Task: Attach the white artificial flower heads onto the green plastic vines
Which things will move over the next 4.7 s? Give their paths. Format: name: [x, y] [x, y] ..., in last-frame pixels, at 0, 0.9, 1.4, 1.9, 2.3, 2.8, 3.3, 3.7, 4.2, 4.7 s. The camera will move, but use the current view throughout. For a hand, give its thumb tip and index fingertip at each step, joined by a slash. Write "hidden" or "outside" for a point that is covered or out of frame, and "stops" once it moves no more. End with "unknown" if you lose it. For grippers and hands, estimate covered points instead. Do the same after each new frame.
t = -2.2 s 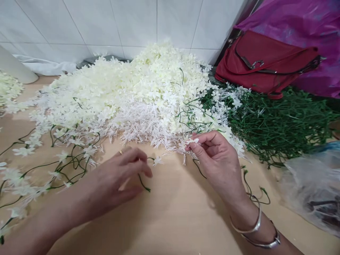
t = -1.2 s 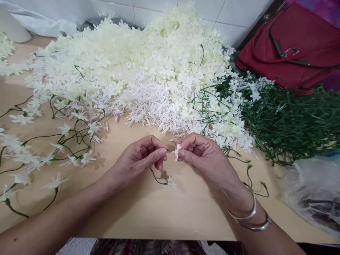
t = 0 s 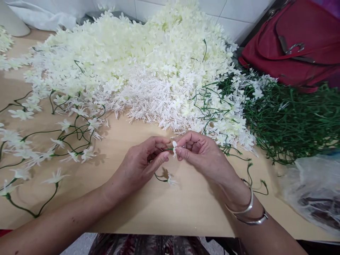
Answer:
green plastic vine with a white flower: [156, 176] [153, 181] [145, 164] hidden hidden hidden hidden hidden [100, 145] [100, 145]
white flower head: [174, 147] [170, 154] [164, 140] hidden hidden hidden hidden hidden hidden hidden
white plastic stamen: hidden hidden hidden hidden hidden hidden hidden hidden [186, 130] [187, 137]
white flower head: hidden hidden hidden hidden hidden hidden hidden hidden [175, 110] [180, 133]
left hand: [169, 154]/[169, 146] [167, 156]/[167, 162] [157, 146]/[155, 146] [153, 149]/[155, 142] [171, 132]/[176, 137] [189, 103]/[189, 108] [182, 92]/[185, 88] [181, 81]/[184, 86] [177, 103]/[170, 112] [181, 130]/[173, 137]
right hand: [173, 149]/[178, 149] [168, 154]/[175, 156] [195, 134]/[194, 132] [182, 140]/[176, 137] [182, 138]/[180, 140] [186, 136]/[184, 143] [193, 135]/[181, 134] [189, 135]/[180, 136] [195, 134]/[187, 132] [188, 138]/[190, 139]

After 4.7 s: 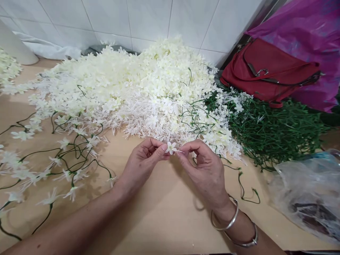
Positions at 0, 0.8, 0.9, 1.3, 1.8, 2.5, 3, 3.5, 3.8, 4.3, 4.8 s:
white flower head: [171, 147] [174, 151] [173, 151] [175, 152] [217, 135] [225, 133] [220, 133] [191, 143] [177, 155] [171, 161] [171, 162]
green forked plastic vine: [197, 164] [197, 164] [197, 164] [197, 164] [197, 164] [197, 164] [202, 167] [162, 169] [152, 175] [158, 178] [159, 178]
left hand: [171, 145]/[166, 151] [176, 150]/[173, 156] [177, 149]/[173, 156] [175, 151]/[173, 156] [174, 157]/[178, 151] [173, 139]/[173, 142] [194, 164]/[194, 166] [162, 160]/[164, 157] [160, 157]/[160, 155] [163, 162]/[163, 163] [165, 166]/[166, 167]
right hand: [179, 152]/[180, 153] [176, 153]/[173, 150] [177, 152]/[173, 152] [178, 152]/[177, 155] [215, 132]/[219, 135] [222, 131]/[227, 134] [217, 131]/[223, 134] [190, 142]/[194, 144] [177, 153]/[176, 154] [170, 159]/[171, 160] [169, 160]/[171, 162]

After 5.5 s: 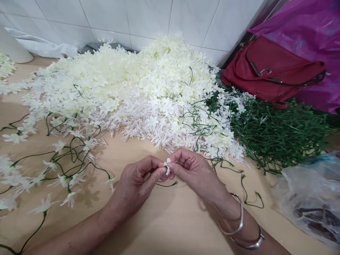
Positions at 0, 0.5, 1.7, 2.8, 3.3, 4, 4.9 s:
white flower head: [168, 166] [171, 167] [169, 173] [171, 173] [167, 164] [170, 171] [161, 161]
green forked plastic vine: [158, 184] [164, 182] [155, 194] [159, 198] [157, 191] [162, 191] [156, 185]
left hand: [164, 169]/[165, 173] [165, 169]/[165, 171] [166, 170]/[167, 179] [167, 173]/[166, 191] [162, 165]/[165, 183] [167, 173]/[164, 189] [158, 164]/[162, 183]
right hand: [166, 165]/[170, 166] [171, 165]/[172, 163] [167, 171]/[172, 172] [169, 174]/[174, 173] [175, 159]/[170, 152] [170, 171]/[174, 172] [180, 151]/[179, 149]

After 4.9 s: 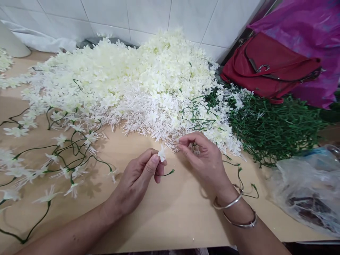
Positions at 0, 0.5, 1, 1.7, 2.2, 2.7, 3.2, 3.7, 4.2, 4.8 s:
white flower head: [161, 153] [181, 176] stops
green forked plastic vine: [157, 175] [156, 187] stops
white flower head: hidden hidden [165, 159] [156, 148] [156, 147] [156, 144] [159, 146] [163, 152] [163, 153] [170, 152]
left hand: [159, 156]/[162, 173] [173, 173]/[173, 173] [164, 162]/[166, 156] [160, 148]/[154, 152] [154, 144]/[153, 146] [157, 145]/[152, 142] [160, 148]/[156, 143] [162, 158]/[165, 148] [161, 158]/[167, 150] [161, 158]/[164, 152]
right hand: [179, 144]/[179, 142] [177, 149]/[178, 153] [177, 141]/[172, 141] [180, 144]/[180, 141] [177, 145]/[180, 144] [178, 146]/[175, 140] [172, 150]/[173, 148] [173, 153]/[172, 162] [172, 153]/[171, 153] [175, 150]/[173, 152]

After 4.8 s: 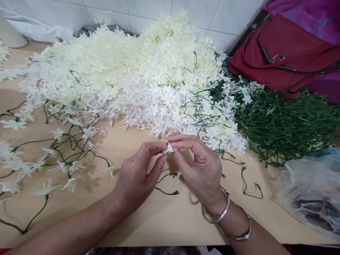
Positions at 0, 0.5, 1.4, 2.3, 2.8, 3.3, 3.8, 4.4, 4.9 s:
white flower head: [180, 173] [178, 168] [177, 157] hidden hidden hidden hidden [176, 182] [170, 186]
green forked plastic vine: [156, 187] [172, 178] [165, 157] [168, 158] [167, 159] [166, 158] [169, 156] [148, 168] [155, 179]
white flower head: [169, 149] [199, 132] [187, 148] [174, 161] [171, 159] [173, 155] [173, 159] [176, 160] [170, 163]
left hand: [160, 155]/[164, 149] [176, 197]/[170, 193] [164, 154]/[166, 157] [169, 156]/[167, 160] [168, 156]/[166, 161] [169, 153]/[167, 158] [170, 154]/[169, 160] [170, 160]/[171, 165] [169, 161]/[168, 168]
right hand: [176, 146]/[172, 148] [198, 131]/[204, 132] [183, 146]/[183, 147] [172, 158]/[174, 160] [168, 157]/[171, 159] [171, 155]/[171, 150] [171, 155]/[172, 155] [173, 157]/[177, 159] [169, 161]/[176, 161]

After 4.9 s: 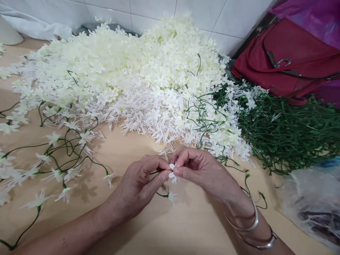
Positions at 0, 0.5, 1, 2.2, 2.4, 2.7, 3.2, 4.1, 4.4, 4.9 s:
white flower head: [172, 197] [181, 189] [178, 189] [114, 205] hidden hidden hidden hidden hidden hidden
green forked plastic vine: [156, 190] [160, 185] [160, 188] [133, 179] [129, 144] stops
white flower head: [173, 173] [179, 166] [179, 168] [133, 151] hidden hidden hidden hidden hidden hidden
white plastic stamen: hidden hidden hidden hidden hidden [172, 150] [188, 142] [202, 137] [191, 144] [191, 146]
white flower head: hidden hidden hidden hidden hidden hidden hidden [184, 133] [175, 141] [181, 149]
left hand: [171, 171]/[170, 178] [170, 168]/[171, 175] [170, 170]/[172, 176] [136, 147]/[142, 157] [131, 136]/[138, 139] [150, 154]/[166, 161] [166, 166]/[174, 163] [179, 132]/[180, 130] [175, 139]/[170, 139] [178, 146]/[178, 147]
right hand: [172, 172]/[180, 172] [184, 161]/[174, 157] [176, 169]/[178, 168] [191, 181]/[178, 162] [198, 158]/[188, 151] [178, 152]/[174, 151] [194, 143]/[192, 148] [208, 143]/[211, 151] [196, 146]/[199, 148] [197, 148]/[199, 154]

